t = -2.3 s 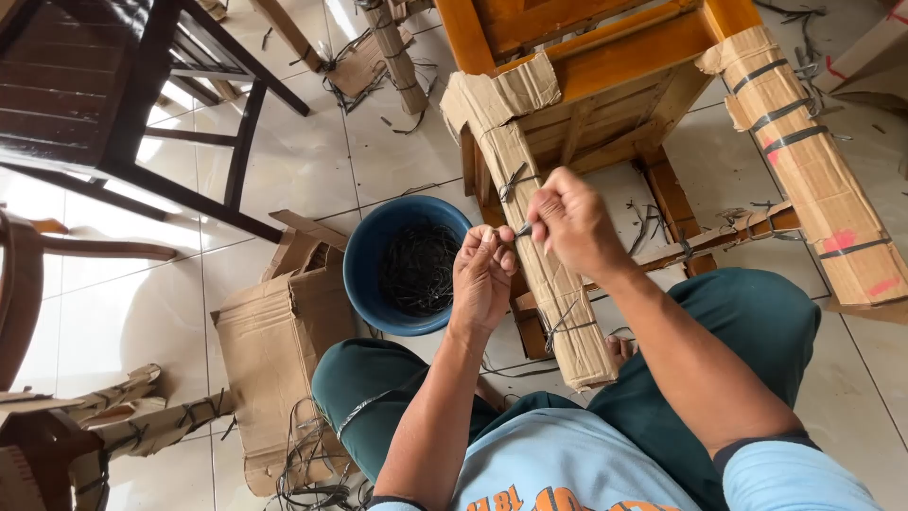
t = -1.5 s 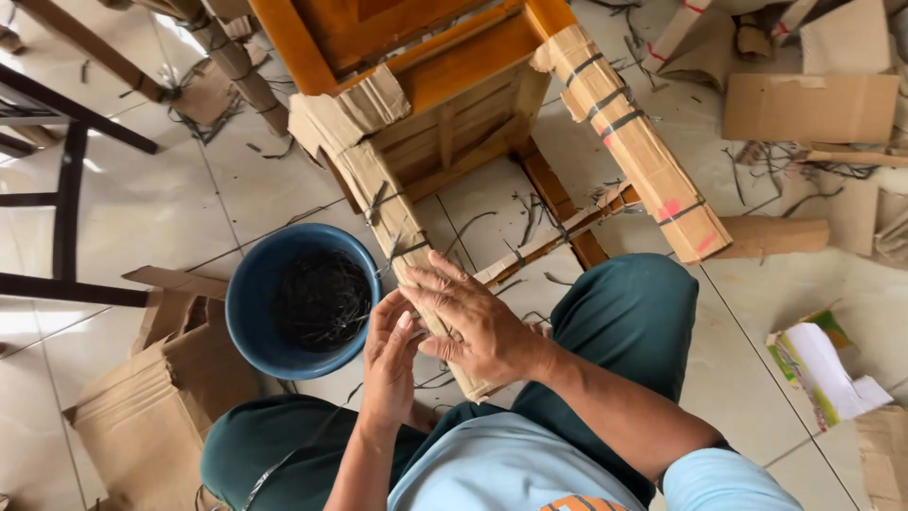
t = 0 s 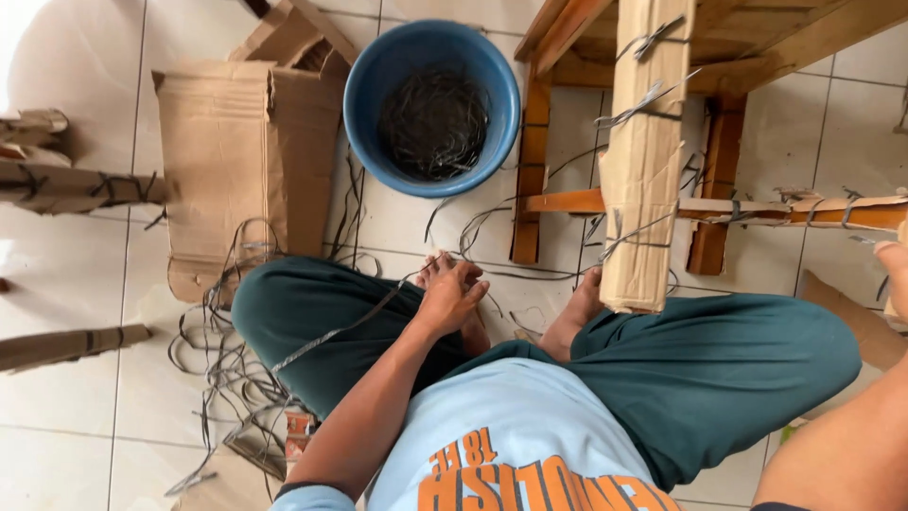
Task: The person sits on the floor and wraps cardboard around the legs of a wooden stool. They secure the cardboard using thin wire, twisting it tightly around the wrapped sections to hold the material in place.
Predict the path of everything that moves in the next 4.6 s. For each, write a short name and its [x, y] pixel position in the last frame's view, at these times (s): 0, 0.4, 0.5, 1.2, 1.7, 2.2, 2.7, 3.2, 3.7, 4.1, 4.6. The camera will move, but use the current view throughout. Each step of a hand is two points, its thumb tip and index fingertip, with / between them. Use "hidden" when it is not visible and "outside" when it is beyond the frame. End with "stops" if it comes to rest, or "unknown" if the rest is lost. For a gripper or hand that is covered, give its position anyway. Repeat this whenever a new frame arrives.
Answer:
wooden chair with cardboard-wrapped legs: hidden hidden hidden [765, 21] [761, 22] [760, 29] stops
left hand: [487, 284]/[480, 271] [485, 289]/[481, 278] [482, 289]/[479, 276] [484, 285]/[478, 277] [482, 290]/[475, 282] [486, 294]/[478, 288] [486, 292]/[480, 283] [487, 294]/[480, 286] stops

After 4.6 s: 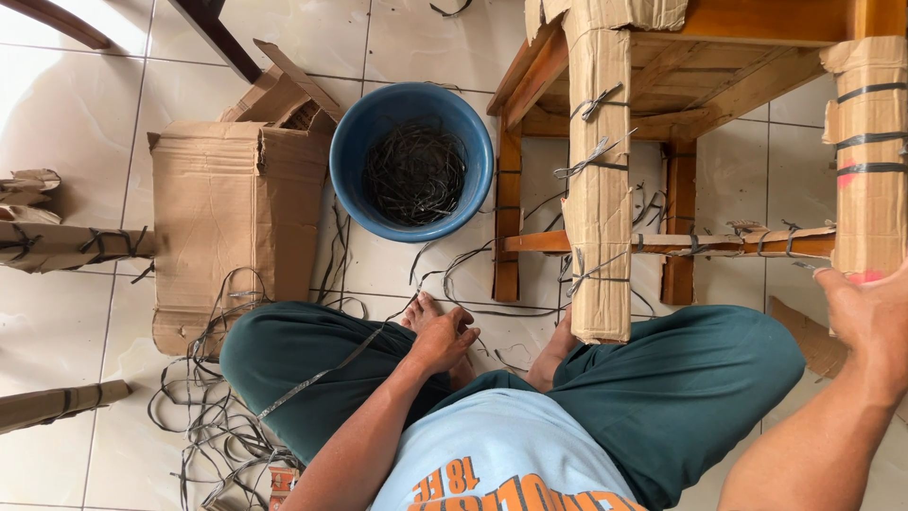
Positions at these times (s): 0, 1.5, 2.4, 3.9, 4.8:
right hand: [821, 266]/[883, 257] [821, 265]/[850, 288] [822, 267]/[850, 291] [820, 266]/[852, 284] [820, 268]/[847, 290]

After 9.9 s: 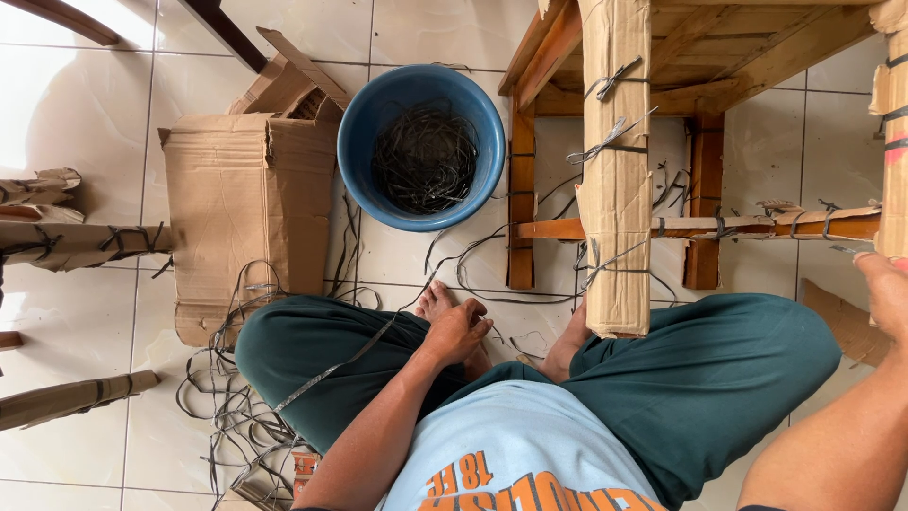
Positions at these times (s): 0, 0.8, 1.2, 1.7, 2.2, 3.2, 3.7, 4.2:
left hand: [491, 323]/[485, 315] [469, 288]/[434, 263] [493, 304]/[471, 278] [496, 321]/[485, 303] [497, 323]/[489, 306] [452, 307]/[443, 269] [334, 258]/[339, 266] [304, 236]/[300, 240]
right hand: [860, 245]/[878, 267] [862, 257]/outside [895, 238]/outside [887, 243]/outside [894, 238]/outside unknown

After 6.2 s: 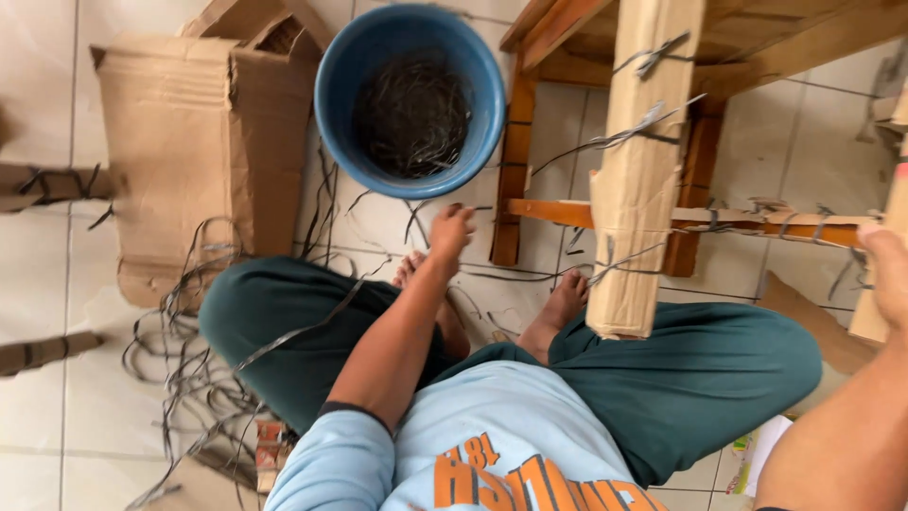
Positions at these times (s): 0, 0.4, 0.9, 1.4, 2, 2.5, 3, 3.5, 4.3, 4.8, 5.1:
wooden chair with cardboard-wrapped legs: hidden [754, 49] [740, 32] [695, 37] [737, 33] [786, 42] outside outside [875, 2] outside outside
left hand: [472, 212]/[470, 207] [508, 251]/[490, 249] [508, 229]/[493, 231] [510, 237]/[498, 244] [521, 227]/[505, 224] [538, 242]/[525, 227] [532, 245]/[498, 238] [536, 263]/[497, 257] [560, 296]/[512, 271] [621, 328]/[568, 245] [671, 354]/[591, 241]

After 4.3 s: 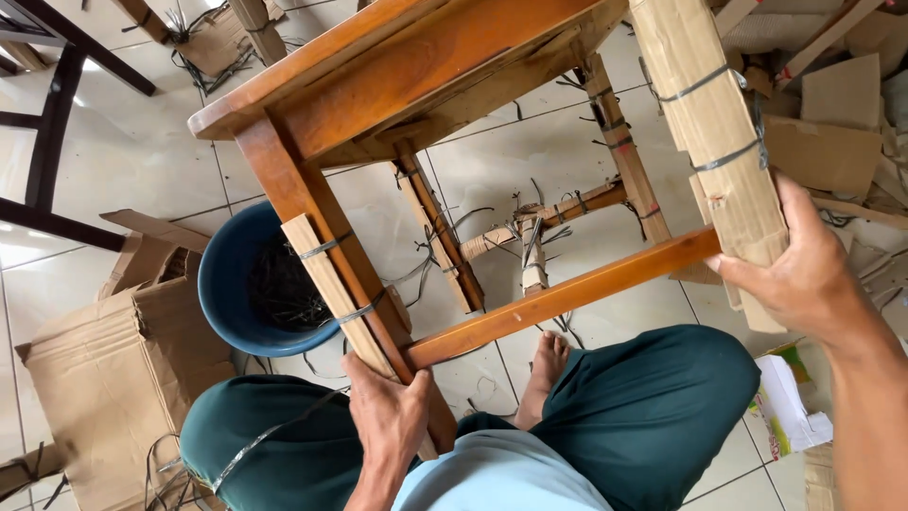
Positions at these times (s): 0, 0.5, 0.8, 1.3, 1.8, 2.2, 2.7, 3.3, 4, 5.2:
wooden chair with cardboard-wrapped legs: [475, 99] [500, 89] [511, 91] [547, 104] [553, 96] [525, 104] [464, 124] [447, 213] [428, 128] hidden
left hand: [421, 372]/[376, 370] [464, 376]/[398, 330] [497, 379]/[408, 320] [541, 364]/[485, 338] [547, 362]/[493, 334] [494, 363]/[444, 325] [405, 350]/[363, 301] [353, 320]/[320, 268] [360, 314]/[339, 292] unknown
right hand: [716, 263]/[759, 176] [747, 251]/[793, 171] [762, 249]/[795, 175] [773, 241]/[790, 208] [756, 243]/[763, 225] [705, 259]/[723, 236] [623, 278]/[648, 236] [586, 275]/[608, 223] [574, 268]/[601, 221] [648, 277]/[658, 264]

